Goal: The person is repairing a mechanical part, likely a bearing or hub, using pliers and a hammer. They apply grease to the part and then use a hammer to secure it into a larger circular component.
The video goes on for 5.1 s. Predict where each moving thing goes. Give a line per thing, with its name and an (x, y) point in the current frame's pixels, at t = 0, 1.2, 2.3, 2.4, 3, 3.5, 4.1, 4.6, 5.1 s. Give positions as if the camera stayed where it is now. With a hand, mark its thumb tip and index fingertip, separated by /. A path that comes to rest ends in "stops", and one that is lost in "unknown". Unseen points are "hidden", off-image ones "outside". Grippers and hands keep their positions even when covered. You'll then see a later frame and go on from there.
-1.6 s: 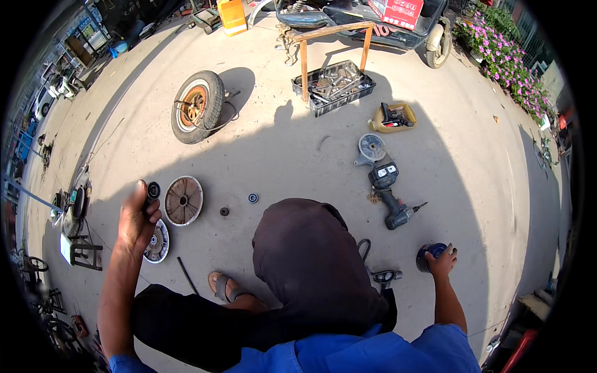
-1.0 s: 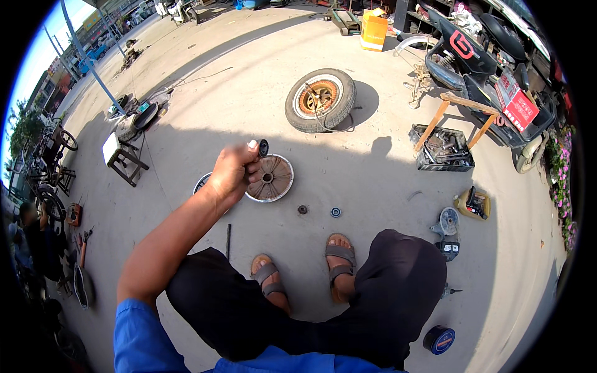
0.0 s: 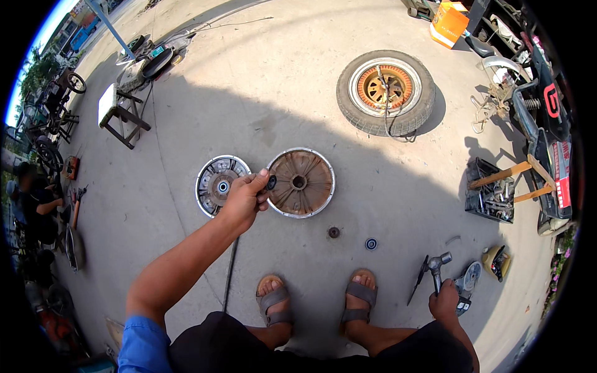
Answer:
black sealed ball bearing: (271, 182) (277, 194) (304, 226) stops
rusty round hub motor cover: (300, 183) (298, 183) (304, 227) (304, 227) (304, 227) (304, 227) (306, 226) stops
claw hammer: (437, 275) (428, 251) (428, 251) (428, 251) (428, 251) (432, 254) (373, 241) (286, 237) (276, 236)
black-handled scissors: (419, 279) (413, 264) stops
left hand: (267, 168)/(264, 184) (276, 197)/(272, 203) (303, 236)/(299, 232) (304, 236)/(300, 232) (304, 234)/(302, 232) (302, 233)/(299, 230) (285, 231)/(266, 215) (293, 228)/(276, 221) (293, 228)/(278, 221)
right hand: (435, 295)/(444, 289) (318, 209)/(316, 210) (351, 258)/(347, 256) (354, 257)/(350, 256) (418, 258)/(424, 253) (431, 269)/(439, 264) (399, 249)/(403, 257) (319, 254)/(333, 258) (316, 254)/(330, 256)

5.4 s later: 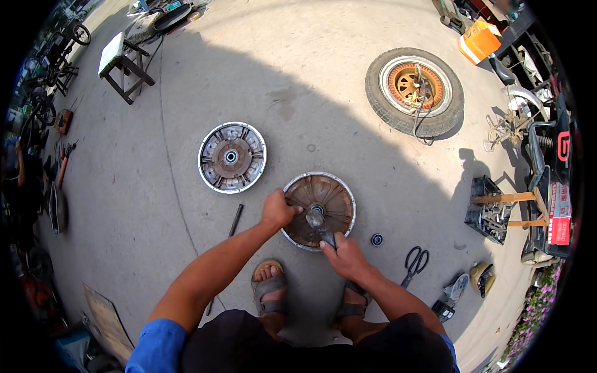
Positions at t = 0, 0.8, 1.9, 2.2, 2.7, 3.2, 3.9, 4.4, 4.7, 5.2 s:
claw hammer: (326, 234) (328, 233) (329, 233) (336, 229) (329, 231) (334, 234) (333, 229) (340, 227) (332, 231) (345, 231)
right hand: (322, 243)/(334, 246) (326, 242)/(340, 246) (326, 242)/(339, 245) (331, 234)/(343, 239) (322, 238)/(336, 241) (331, 238)/(343, 243) (326, 235)/(338, 240) (331, 231)/(344, 236) (325, 235)/(339, 239) (336, 231)/(347, 237)

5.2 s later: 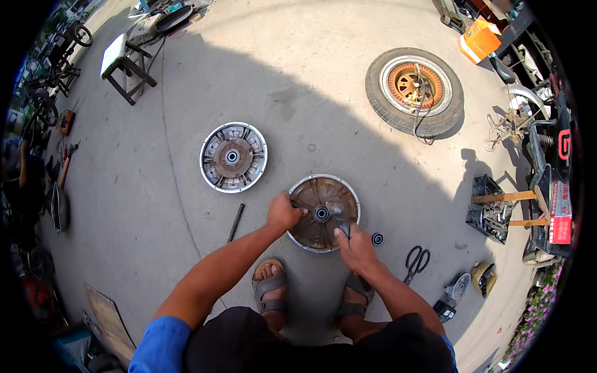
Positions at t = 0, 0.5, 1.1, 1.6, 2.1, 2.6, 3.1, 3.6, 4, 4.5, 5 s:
right hand: (336, 230)/(347, 236) (330, 234)/(343, 239) (333, 230)/(346, 237) (333, 238)/(346, 244) (334, 229)/(346, 236) (331, 241)/(345, 245) (330, 232)/(344, 238) (332, 239)/(346, 244) (335, 232)/(348, 238) (331, 231)/(345, 237) (334, 238)/(348, 243)

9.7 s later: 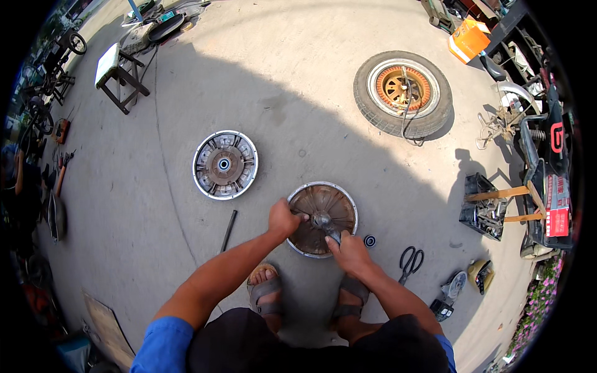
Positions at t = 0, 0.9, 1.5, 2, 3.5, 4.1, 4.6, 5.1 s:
black sealed ball bearing: (317, 219) (317, 219) (317, 219) hidden (323, 216) (314, 207) (304, 200) (297, 199)
rusty round hub motor cover: (320, 219) (320, 219) (322, 218) (326, 216) (324, 215) (315, 207) (304, 200) (297, 199)
claw hammer: (333, 234) (334, 235) (393, 261) (394, 284) (385, 296) stops
left hand: (306, 218)/(288, 209) (307, 218)/(289, 209) (309, 216)/(292, 208) (307, 228)/(310, 235) (290, 206)/(286, 213) (284, 200)/(281, 206) (273, 196)/(272, 200) (266, 196)/(264, 204)
right hand: (328, 238)/(342, 243) (328, 238)/(342, 244) (389, 252)/(390, 265) (389, 288)/(396, 293) (379, 301)/(381, 307) stops

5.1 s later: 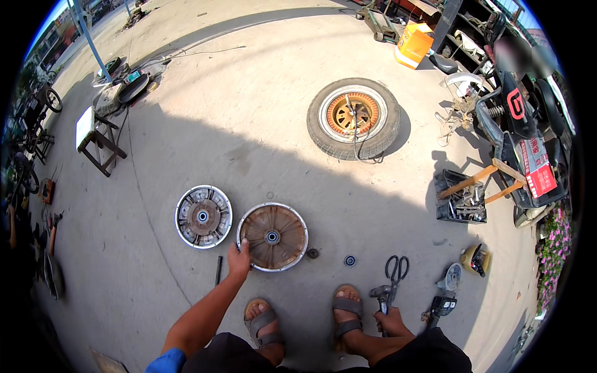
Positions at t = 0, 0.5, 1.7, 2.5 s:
left hand: (246, 240)/(246, 247) (245, 272)/(246, 277) (269, 317)/(268, 320) (254, 290)/(260, 297)
right hand: (375, 314)/(378, 317) (371, 309)/(374, 315) (387, 303)/(387, 307) (387, 251)/(382, 251)

